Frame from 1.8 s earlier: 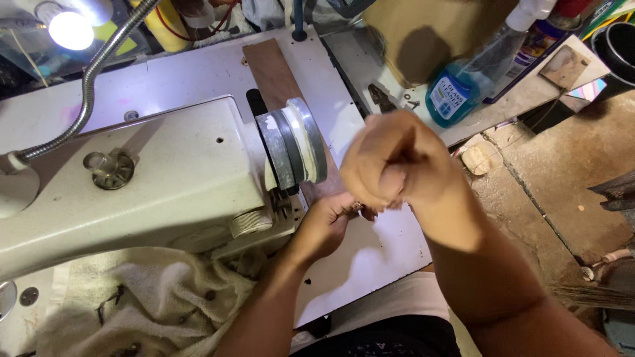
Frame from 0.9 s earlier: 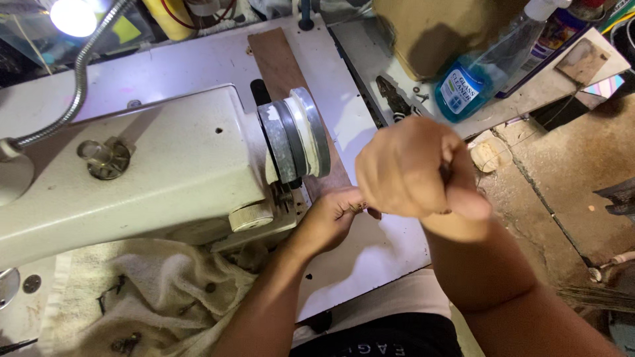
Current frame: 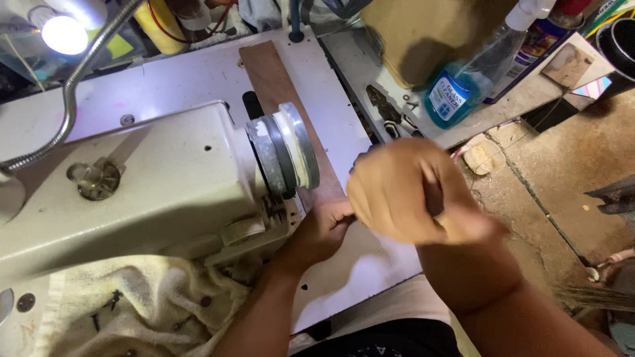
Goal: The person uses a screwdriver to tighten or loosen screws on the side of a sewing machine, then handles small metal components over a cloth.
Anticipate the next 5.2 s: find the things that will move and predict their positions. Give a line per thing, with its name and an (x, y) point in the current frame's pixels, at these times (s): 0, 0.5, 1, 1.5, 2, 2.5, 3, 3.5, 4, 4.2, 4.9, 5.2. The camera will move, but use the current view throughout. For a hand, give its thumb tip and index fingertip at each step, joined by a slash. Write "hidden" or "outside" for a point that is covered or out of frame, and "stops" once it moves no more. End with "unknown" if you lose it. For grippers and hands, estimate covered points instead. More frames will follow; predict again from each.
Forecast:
red-handled screwdriver: hidden (369, 215) hidden hidden hidden (370, 200) (372, 209) (374, 218) (391, 201) (399, 183) (404, 220) (534, 238)
left hand: (355, 217)/(375, 218) (360, 216)/(374, 214) (352, 219)/(374, 215) (358, 221)/(379, 212) (356, 214)/(365, 221) (359, 216)/(371, 216) (359, 215)/(374, 215) (359, 219)/(369, 220) (356, 217)/(368, 217) (357, 216)/(368, 220) (350, 195)/(368, 179) (366, 240)/(377, 201)
right hand: (498, 216)/(456, 233) (399, 157)/(387, 183) (498, 212)/(453, 226) (399, 238)/(410, 234) (377, 211)/(388, 214) (395, 154)/(396, 162) (387, 233)/(400, 227) (367, 163)/(377, 185) (410, 198)/(387, 202) (398, 208)/(403, 203) (402, 144)/(408, 179) (613, 196)/(585, 230)

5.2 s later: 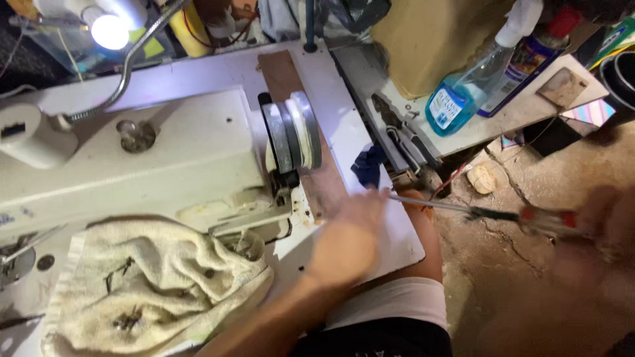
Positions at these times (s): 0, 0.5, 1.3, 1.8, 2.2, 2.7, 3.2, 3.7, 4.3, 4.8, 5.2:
red-handled screwdriver: (516, 217) (465, 227) (415, 228) (426, 231) (440, 246) (470, 242) (518, 212) (530, 207) (508, 179) (533, 145) (560, 163)
left hand: (364, 225)/(377, 189) (332, 266)/(322, 242) (76, 308)/(71, 306) (113, 256)/(101, 247) (94, 243)/(93, 234) (181, 290)/(186, 266) (355, 186)/(358, 182) (305, 128)/(294, 119) (318, 123)/(313, 117) (315, 117)/(303, 110) (315, 122)/(308, 118)
right hand: (585, 178)/(561, 211) (612, 225)/(570, 258) (478, 199)/(470, 231) (495, 204)/(485, 237) (534, 222)/(514, 254) (627, 220)/(587, 262) outside/(613, 258) outside/(604, 243) outside/(596, 207) outside/(600, 197) outside/(616, 208)

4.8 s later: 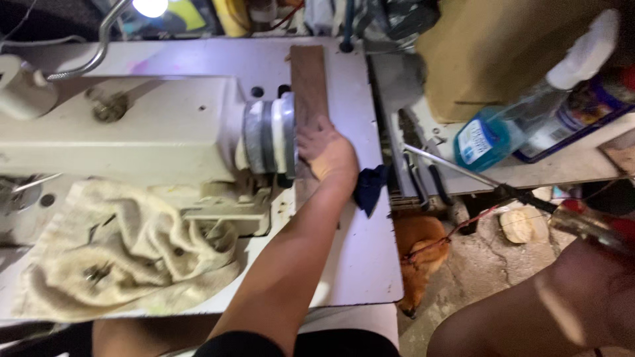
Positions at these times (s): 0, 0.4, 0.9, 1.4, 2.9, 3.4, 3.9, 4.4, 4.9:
red-handled screwdriver: (546, 206) (573, 233) (596, 259) (586, 276) (478, 95) (492, 60) (365, 61) (359, 6) (329, 29)
left hand: (328, 133)/(317, 125) (329, 138)/(324, 133) (336, 131)/(335, 127) (391, 195)/(394, 188) (407, 223)/(408, 207) outside (282, 87)/(280, 85) (296, 115)/(296, 111) (302, 109)/(299, 104)
right hand: outside/(616, 284) outside/(632, 302) outside outside (559, 56)/(530, 104) (536, 8)/(528, 49) (352, 63)/(365, 65) (361, 15)/outside (337, 37)/(338, 15)

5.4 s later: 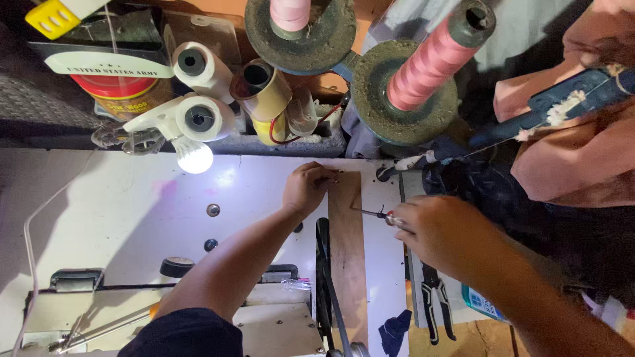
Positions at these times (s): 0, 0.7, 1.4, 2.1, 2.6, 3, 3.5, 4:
red-handled screwdriver: (391, 219) (364, 174) (366, 174) (367, 177) (346, 175) (349, 170) (349, 172) (369, 179)
right hand: (395, 243)/(400, 226) (373, 182)/(383, 182) (385, 190)/(379, 182) (398, 196)/(382, 184) (378, 191)/(380, 184) (381, 179)/(387, 176) (377, 188)/(384, 179) (383, 189)/(395, 189)

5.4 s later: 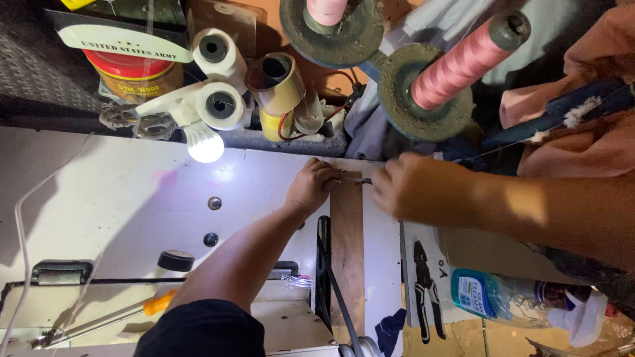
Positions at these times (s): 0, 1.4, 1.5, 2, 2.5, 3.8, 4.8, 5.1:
red-handled screwdriver: (367, 180) (370, 176) (371, 179) (362, 180) (349, 176) (369, 174) (381, 176) (383, 183)
left hand: (336, 181)/(338, 175) (333, 180)/(340, 170) (336, 180)/(340, 172) (331, 182)/(339, 173) (330, 183)/(339, 175) (337, 188)/(328, 154) stops
right hand: (402, 198)/(393, 188) (381, 175)/(387, 184) (374, 177)/(386, 181) (391, 199)/(387, 186) (384, 199)/(373, 190) (380, 187)/(375, 173) (394, 169)/(395, 164) (392, 187)/(387, 171)

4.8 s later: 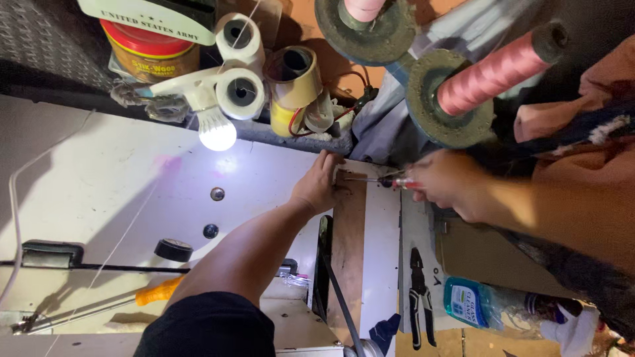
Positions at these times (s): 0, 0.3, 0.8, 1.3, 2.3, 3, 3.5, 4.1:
red-handled screwdriver: (393, 182) (395, 189) (391, 190) (383, 188) (379, 184) (383, 185) (391, 188) (369, 173)
right hand: (407, 177)/(406, 173) (404, 193)/(399, 178) (398, 191)/(402, 175) (416, 209)/(397, 189) (392, 207)/(390, 183) (402, 209)/(395, 194) (405, 207)/(402, 183) (376, 173)/(375, 168)

